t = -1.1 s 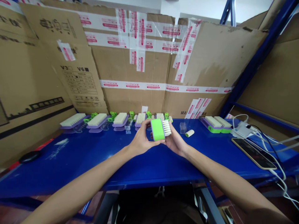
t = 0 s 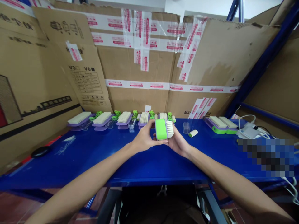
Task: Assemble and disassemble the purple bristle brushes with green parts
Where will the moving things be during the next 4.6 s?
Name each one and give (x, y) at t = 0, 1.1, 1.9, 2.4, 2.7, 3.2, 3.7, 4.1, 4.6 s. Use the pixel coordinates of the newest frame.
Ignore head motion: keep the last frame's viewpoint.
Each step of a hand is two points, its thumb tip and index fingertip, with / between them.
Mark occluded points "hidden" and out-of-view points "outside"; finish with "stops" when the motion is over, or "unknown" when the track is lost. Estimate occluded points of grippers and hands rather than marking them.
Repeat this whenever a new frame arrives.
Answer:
purple and green bristle brush: (164, 129) (162, 128) (158, 126) (155, 124) (150, 123) (152, 126) (156, 128) (157, 132) (159, 133)
left hand: (167, 142)/(160, 123) (167, 141)/(159, 123) (165, 133)/(148, 110) (161, 130)/(147, 110) (161, 132)/(143, 109) (162, 135)/(146, 112) (163, 140)/(153, 117) (164, 144)/(155, 120) (164, 145)/(157, 121)

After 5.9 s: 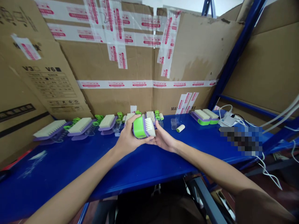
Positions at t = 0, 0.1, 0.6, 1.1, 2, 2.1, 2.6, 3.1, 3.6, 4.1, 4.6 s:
purple and green bristle brush: (143, 127) (141, 128) (144, 128) (144, 130) (141, 127) (142, 127) (143, 127) (141, 126) (138, 124) (147, 131) (146, 129)
left hand: (151, 137)/(138, 116) (151, 137)/(136, 116) (151, 139)/(138, 116) (151, 139)/(139, 117) (151, 136)/(136, 114) (151, 135)/(138, 113) (151, 137)/(140, 114) (150, 136)/(139, 113) (147, 133)/(132, 111) (152, 143)/(143, 119) (152, 141)/(141, 117)

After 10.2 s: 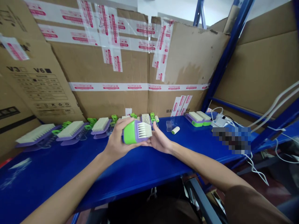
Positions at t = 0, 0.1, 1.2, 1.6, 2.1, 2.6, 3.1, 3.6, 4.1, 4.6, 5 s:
purple and green bristle brush: (137, 131) (142, 133) (135, 128) (133, 126) (133, 127) (133, 127) (134, 128) (137, 131) (136, 131) (137, 131) (138, 133)
left hand: (146, 143)/(137, 119) (146, 144)/(139, 120) (143, 136)/(130, 115) (137, 128)/(124, 111) (137, 130)/(124, 112) (138, 132)/(125, 112) (141, 136)/(128, 114) (145, 142)/(133, 117) (144, 141)/(128, 117) (144, 142)/(132, 119) (146, 145)/(133, 120)
right hand: (153, 121)/(136, 130) (153, 121)/(136, 129) (152, 121)/(135, 133) (146, 129)/(142, 133) (144, 134)/(143, 134) (144, 134)/(143, 134) (144, 134)/(142, 135) (143, 135)/(142, 134) (145, 131)/(144, 132) (149, 123)/(141, 131) (150, 122)/(138, 131)

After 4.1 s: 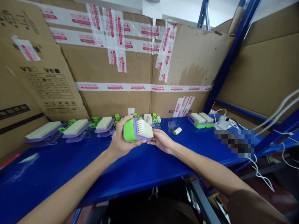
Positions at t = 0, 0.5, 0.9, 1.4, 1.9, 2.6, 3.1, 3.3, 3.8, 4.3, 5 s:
purple and green bristle brush: (137, 131) (139, 131) (140, 133) (137, 129) (136, 129) (144, 125) (140, 132) (140, 130) (139, 129) (140, 129) (138, 124)
green end cap with spring: hidden hidden hidden hidden hidden hidden (145, 133) (145, 130) (144, 130) (148, 133) (152, 122)
left hand: (145, 141)/(131, 117) (146, 142)/(135, 119) (147, 145)/(136, 120) (145, 140)/(132, 116) (144, 140)/(130, 115) (145, 135)/(136, 117) (146, 140)/(141, 123) (144, 137)/(140, 121) (142, 133)/(138, 119) (136, 130)/(140, 119) (139, 130)/(133, 114)
right hand: (147, 132)/(145, 132) (151, 124)/(142, 131) (151, 122)/(140, 131) (151, 123)/(138, 134) (150, 123)/(137, 134) (159, 119)/(157, 122) (150, 140)/(149, 127) (151, 140)/(149, 128) (148, 142)/(143, 129) (149, 140)/(145, 131) (151, 136)/(149, 122)

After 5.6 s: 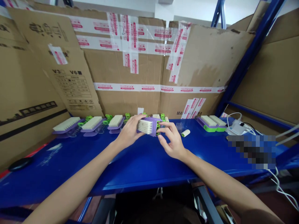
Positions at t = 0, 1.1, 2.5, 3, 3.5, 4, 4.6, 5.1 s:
purple and green bristle brush: (147, 126) (147, 125) (150, 124) (149, 127) (149, 130) (147, 132) (141, 126) hidden
green end cap with spring: (158, 127) (158, 125) hidden hidden hidden hidden (160, 140) (163, 135)
left hand: (147, 131)/(147, 116) (147, 130)/(146, 116) (150, 129)/(142, 113) (153, 133)/(141, 111) (156, 140)/(144, 117) (154, 141)/(143, 117) (148, 133)/(133, 112) unknown
right hand: (159, 136)/(156, 132) (160, 135)/(155, 132) (165, 124)/(165, 123) (163, 126)/(155, 131) (161, 125)/(151, 137) (161, 125)/(149, 140) (157, 126)/(154, 136) (161, 124)/(159, 131)

